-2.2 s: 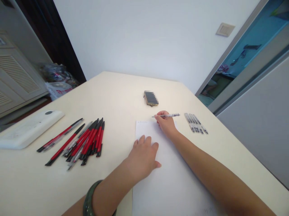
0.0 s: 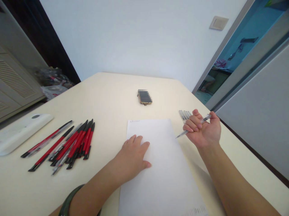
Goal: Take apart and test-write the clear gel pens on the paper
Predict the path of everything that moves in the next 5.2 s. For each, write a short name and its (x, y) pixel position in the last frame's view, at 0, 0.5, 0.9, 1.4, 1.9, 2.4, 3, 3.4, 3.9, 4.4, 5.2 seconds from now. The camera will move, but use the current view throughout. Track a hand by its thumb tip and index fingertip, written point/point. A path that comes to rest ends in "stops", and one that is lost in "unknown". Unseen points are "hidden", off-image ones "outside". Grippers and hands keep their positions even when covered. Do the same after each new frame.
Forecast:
clear gel pen: (194, 127) (202, 122) (202, 120) (184, 119) (181, 118) stops
clear gel pen body with clicker: (48, 141) (48, 141) (48, 141) (48, 141) (48, 141) (48, 141) (48, 141) (48, 141) (48, 141) (53, 136) (150, 144)
left hand: (150, 164)/(149, 147) (150, 164)/(149, 147) (150, 163)/(149, 145) (149, 164)/(149, 145) (149, 164)/(149, 146) (149, 164)/(149, 146) (149, 164)/(149, 146) (150, 165)/(149, 147) (127, 126)/(126, 126) (61, 131)/(55, 137) (152, 134)/(150, 137)
right hand: (211, 113)/(199, 113) (227, 110)/(208, 114) (207, 110)/(203, 111) (188, 119)/(192, 121) (185, 122)/(188, 124) (184, 121)/(190, 123) (183, 121)/(188, 124) (177, 119)/(180, 123) (157, 141)/(160, 144) (157, 140)/(159, 143) (156, 142)/(154, 145)

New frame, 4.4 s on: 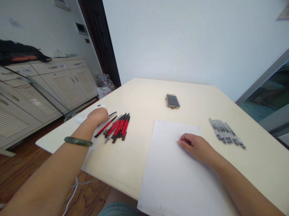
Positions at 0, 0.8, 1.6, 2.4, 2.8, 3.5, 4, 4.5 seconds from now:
clear gel pen body with clicker: (107, 119) (176, 142) (184, 143) (182, 147) (182, 148) (184, 153) stops
clear pen front barrel: hidden (177, 124) (169, 127) (169, 131) (170, 132) stops
left hand: (112, 116)/(108, 120) (179, 133)/(176, 136) (167, 122)/(170, 124) (168, 125)/(171, 128) (169, 125)/(171, 129) (171, 127)/(173, 131) stops
right hand: (182, 142)/(183, 146) (181, 141)/(178, 145) (184, 140)/(174, 145) (179, 145)/(176, 151) (178, 148)/(180, 153) (179, 148)/(180, 151) (179, 145)/(177, 148) (178, 144)/(177, 148)

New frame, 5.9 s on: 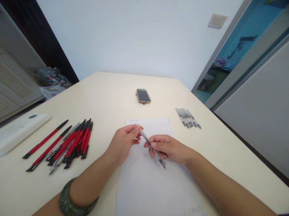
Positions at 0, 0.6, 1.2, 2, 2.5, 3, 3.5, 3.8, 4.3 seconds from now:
clear gel pen body with clicker: (158, 157) (162, 156) (159, 159) (162, 157) (162, 155) (162, 155) (161, 156) (161, 159) (169, 148)
clear pen front barrel: (142, 133) (142, 132) (139, 128) (132, 130) hidden hidden hidden hidden hidden
small pen spring: hidden hidden hidden (145, 128) (146, 127) (146, 127) (145, 129) (144, 134) hidden
black ink refill: hidden hidden (148, 142) (150, 136) (151, 135) (150, 135) (150, 137) (149, 141) (160, 129)
left hand: (141, 127)/(144, 130) (140, 126)/(143, 130) (140, 127)/(142, 125) (135, 128)/(133, 122) (137, 137)/(133, 137) (138, 138)/(133, 140) (146, 133)/(147, 133) (144, 131)/(144, 133) (145, 137)/(142, 141)
right hand: (152, 146)/(149, 148) (151, 145)/(149, 147) (150, 147)/(147, 151) (153, 142)/(149, 145) (154, 140)/(150, 143) (154, 140)/(149, 143) (153, 142)/(149, 145) (151, 146)/(150, 152) (162, 132)/(159, 136)

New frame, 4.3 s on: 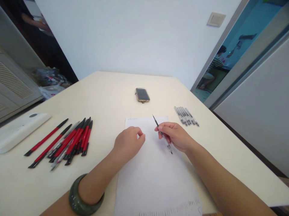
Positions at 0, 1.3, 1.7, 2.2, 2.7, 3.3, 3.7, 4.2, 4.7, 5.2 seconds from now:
clear gel pen body with clicker: (167, 145) (154, 152) (158, 158) (158, 157) (154, 148) (170, 139) stops
black ink refill: (158, 126) (157, 126) (156, 131) (154, 133) (155, 137) stops
left hand: (143, 135)/(141, 139) (156, 155)/(150, 164) (158, 163)/(151, 172) (158, 164)/(150, 172) (157, 146)/(152, 155) (158, 159)/(153, 163) (158, 162)/(151, 166) (158, 168)/(152, 166) (155, 171)/(151, 164) (155, 170)/(151, 163)
right hand: (160, 129)/(157, 133) (158, 129)/(155, 133) (157, 133)/(162, 140) (153, 136)/(160, 142) (154, 135)/(155, 142) (167, 129)/(172, 135) (172, 125)/(176, 132) (174, 125)/(177, 131) (174, 125)/(177, 131) (164, 130)/(170, 132)

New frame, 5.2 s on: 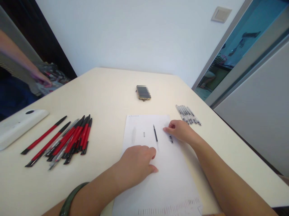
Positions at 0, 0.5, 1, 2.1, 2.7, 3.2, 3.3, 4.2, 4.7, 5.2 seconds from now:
clear gel pen body with clicker: (170, 136) (172, 135) (174, 135) (156, 155) (157, 154) (157, 154) (157, 154) (157, 149) (157, 148) (153, 150)
black ink refill: (156, 136) (156, 136) (156, 136) (156, 135) (161, 133) (168, 126) (169, 124) (170, 125) (169, 126) (160, 139)
left hand: (157, 170)/(152, 162) (157, 170)/(152, 162) (158, 169)/(152, 162) (160, 161)/(151, 163) (160, 161)/(151, 163) (159, 161)/(151, 163) (159, 161)/(151, 163) (159, 156)/(151, 161) (159, 155)/(151, 161) (158, 153)/(152, 157)
right hand: (166, 129)/(171, 131) (166, 128)/(171, 130) (168, 128)/(171, 130) (158, 130)/(160, 133) (166, 135)/(160, 130) (169, 123)/(168, 123) (171, 121)/(170, 122) (171, 121)/(171, 122) (169, 123)/(169, 124) (160, 139)/(153, 136)

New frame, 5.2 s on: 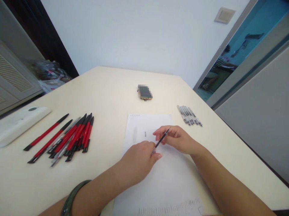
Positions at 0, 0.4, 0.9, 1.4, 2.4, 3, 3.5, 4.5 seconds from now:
small pen spring: (145, 134) (146, 134) hidden hidden (169, 128) (166, 129) (167, 126) (169, 127)
right hand: (162, 139)/(155, 136) (152, 137)/(146, 134) (155, 135)/(155, 137) (165, 126)/(161, 124) (171, 128)/(169, 123) (164, 135)/(162, 130) (161, 135)/(156, 132) (138, 134)/(139, 133)

